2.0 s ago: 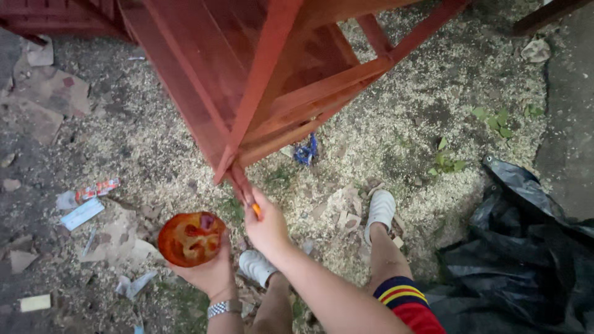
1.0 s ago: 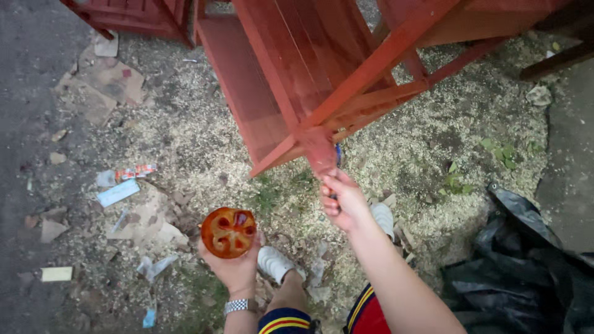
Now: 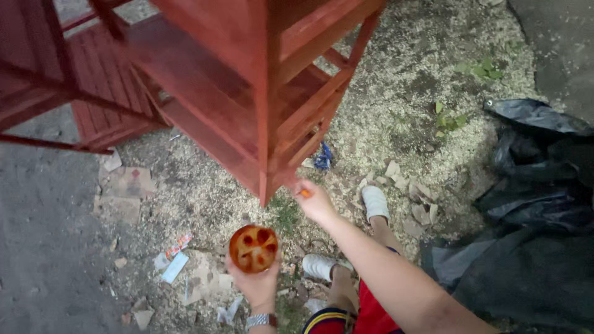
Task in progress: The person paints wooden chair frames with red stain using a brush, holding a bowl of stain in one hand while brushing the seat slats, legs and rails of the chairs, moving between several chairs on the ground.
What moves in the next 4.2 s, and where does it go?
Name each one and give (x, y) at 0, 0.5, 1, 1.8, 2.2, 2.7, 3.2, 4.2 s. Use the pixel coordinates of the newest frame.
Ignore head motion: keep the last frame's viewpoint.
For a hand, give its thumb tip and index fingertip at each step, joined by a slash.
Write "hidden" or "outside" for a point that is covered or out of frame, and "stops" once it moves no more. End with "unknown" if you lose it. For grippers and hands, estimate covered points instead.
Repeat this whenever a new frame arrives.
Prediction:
orange-stained plastic bowl: (253, 249) (264, 226) (253, 234) (282, 204) (292, 200) (288, 200) (301, 191) (296, 149)
paintbrush with orange and black handle: (295, 186) (342, 126) (318, 154) (336, 125) (347, 115) (338, 127) (333, 138) (335, 97)
left hand: (277, 251)/(233, 244) (290, 229)/(247, 226) (280, 227)/(234, 240) (308, 201)/(263, 207) (315, 199)/(273, 201) (311, 207)/(271, 198) (323, 199)/(292, 186) (312, 160)/(283, 147)
right hand: (296, 191)/(296, 189) (337, 132)/(334, 129) (321, 160)/(317, 155) (340, 129)/(335, 130) (348, 121)/(345, 119) (339, 137)/(338, 133) (332, 135)/(329, 134) (338, 117)/(332, 101)

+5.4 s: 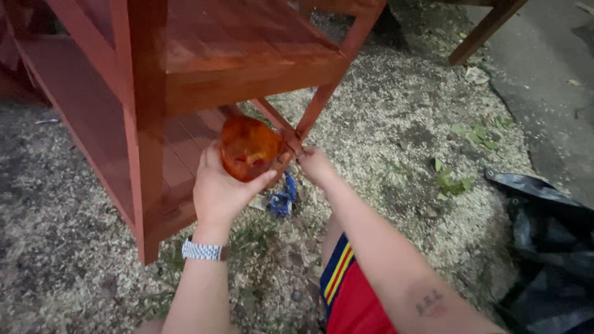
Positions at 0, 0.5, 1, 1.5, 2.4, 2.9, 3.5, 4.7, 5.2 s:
orange-stained plastic bowl: (249, 148) (246, 149) (247, 153) (251, 156) (236, 145) (223, 148) (230, 148) (217, 155) (189, 166)
paintbrush with orange and black handle: (297, 147) (300, 139) (336, 122) (308, 148) (303, 153) (282, 152) (292, 138) (302, 124) (247, 162)
left hand: (272, 172)/(224, 141) (268, 173)/(220, 143) (269, 177)/(221, 143) (273, 182)/(228, 149) (259, 175)/(210, 146) (250, 177)/(194, 148) (253, 173)/(204, 145) (244, 183)/(187, 159) (224, 194)/(145, 164)
right hand: (297, 149)/(295, 149) (304, 145)/(300, 149) (332, 133)/(336, 120) (308, 156)/(303, 157) (309, 157)/(308, 161) (291, 152)/(288, 150) (293, 145)/(294, 137) (304, 112)/(310, 112) (245, 155)/(241, 149)

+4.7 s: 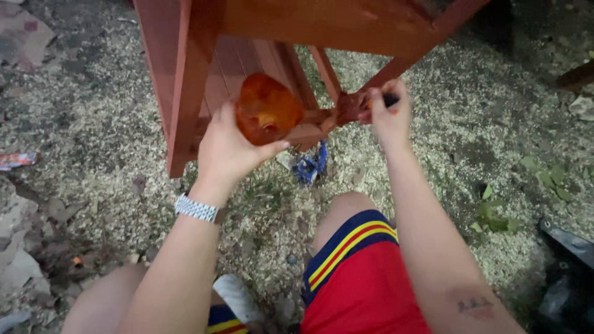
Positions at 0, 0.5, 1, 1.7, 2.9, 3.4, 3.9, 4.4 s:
orange-stained plastic bowl: (267, 109) (238, 111) (209, 133) (136, 160) (124, 147) (123, 146) (166, 148) (162, 150)
paintbrush with orange and black handle: (364, 106) (294, 127) (274, 132) (237, 118) (249, 129) (246, 120) (245, 110) (238, 101)
left hand: (284, 147)/(237, 104) (261, 150)/(197, 95) (237, 170)/(179, 120) (186, 184)/(115, 155) (178, 173)/(92, 151) (178, 170)/(95, 150) (201, 179)/(120, 142) (199, 181)/(123, 144)
right hand: (370, 94)/(377, 95) (295, 119)/(292, 112) (287, 137)/(279, 122) (244, 114)/(239, 110) (253, 105)/(251, 110) (255, 114)/(249, 118) (256, 90)/(250, 93) (249, 92)/(245, 97)

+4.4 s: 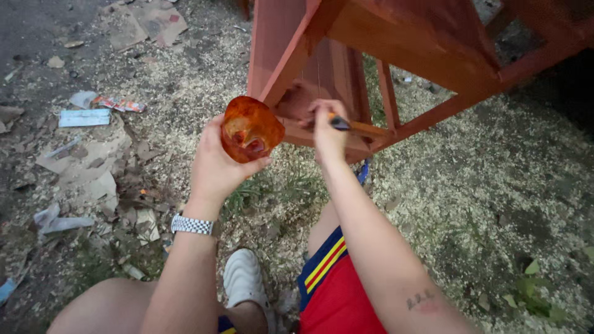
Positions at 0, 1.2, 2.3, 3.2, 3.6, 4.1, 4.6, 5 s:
orange-stained plastic bowl: (251, 129) (221, 127) (239, 126) (252, 132) (265, 145) (269, 152) (277, 152) (274, 145)
paintbrush with orange and black handle: (314, 111) (298, 133) (377, 154) (409, 162) (361, 170) (346, 171) (352, 169) (368, 162)
left hand: (268, 161)/(226, 117) (249, 151)/(194, 120) (263, 153)/(215, 119) (274, 160)/(230, 121) (284, 173)/(245, 133) (286, 181)/(251, 143) (293, 179)/(258, 138) (292, 174)/(258, 138)
right hand: (325, 106)/(321, 110) (304, 168)/(292, 160) (375, 172)/(366, 164) (427, 148)/(411, 142) (359, 174)/(356, 168) (349, 180)/(346, 166) (351, 179)/(352, 167) (365, 178)/(363, 170)

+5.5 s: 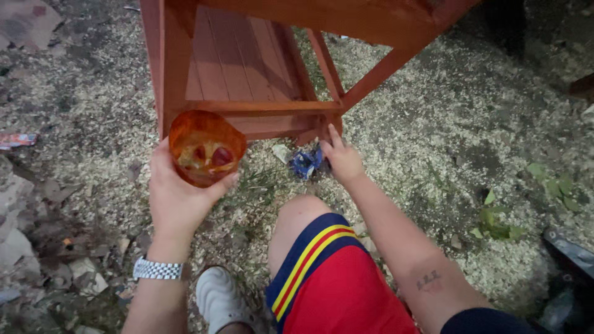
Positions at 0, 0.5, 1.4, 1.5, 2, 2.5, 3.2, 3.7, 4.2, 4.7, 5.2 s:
orange-stained plastic bowl: (206, 148) (212, 143) (174, 138) (134, 133) (122, 161) (128, 183) (171, 180) (173, 168) (151, 185) (141, 203) (137, 198)
paintbrush with orange and black handle: (327, 135) (338, 130) (291, 125) (279, 125) (276, 133) (187, 199) (189, 182) (225, 181) (222, 187) (201, 163) (210, 154)
left hand: (234, 177)/(176, 137) (239, 172)/(181, 131) (209, 163)/(143, 130) (188, 154)/(103, 131) (165, 179)/(94, 157) (143, 213)/(96, 160) (191, 194)/(136, 175) (197, 183)/(143, 163) (178, 192)/(121, 188) (168, 206)/(105, 209) (167, 203)/(101, 201)
right hand: (329, 159)/(319, 141) (351, 121)/(342, 120) (295, 126)/(295, 122) (280, 129)/(279, 127) (278, 132)/(275, 127) (212, 216)/(195, 206) (211, 190)/(200, 180) (239, 186)/(233, 190) (226, 196)/(228, 199) (201, 167)/(206, 169) (204, 158)/(209, 162)

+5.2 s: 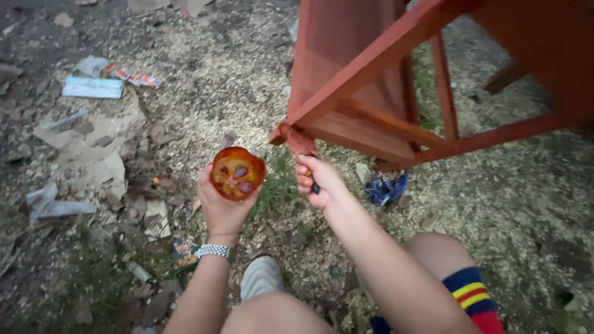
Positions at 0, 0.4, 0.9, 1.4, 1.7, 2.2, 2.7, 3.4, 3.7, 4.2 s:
orange-stained plastic bowl: (238, 173) (258, 117) (294, 47) (290, 65) (295, 60) (315, 67) (310, 63) (293, 53) (290, 56) (277, 70)
paintbrush with orange and black handle: (305, 158) (386, 124) (421, 70) (404, 89) (400, 123) (375, 123) (350, 139) (379, 146) (321, 152) (327, 156)
left hand: (257, 187)/(211, 165) (277, 144)/(227, 103) (317, 85)/(263, 31) (312, 101)/(261, 54) (316, 99)/(264, 39) (329, 109)/(290, 41) (328, 105)/(288, 46) (315, 99)/(269, 37) (312, 98)/(262, 35) (292, 112)/(251, 52)
right hand: (299, 159)/(301, 165) (368, 139)/(369, 146) (415, 92)/(415, 92) (396, 110)/(391, 107) (392, 135)/(395, 120) (383, 135)/(389, 104) (350, 149)/(347, 137) (367, 169)/(369, 164) (313, 170)/(319, 154) (322, 162)/(321, 160)

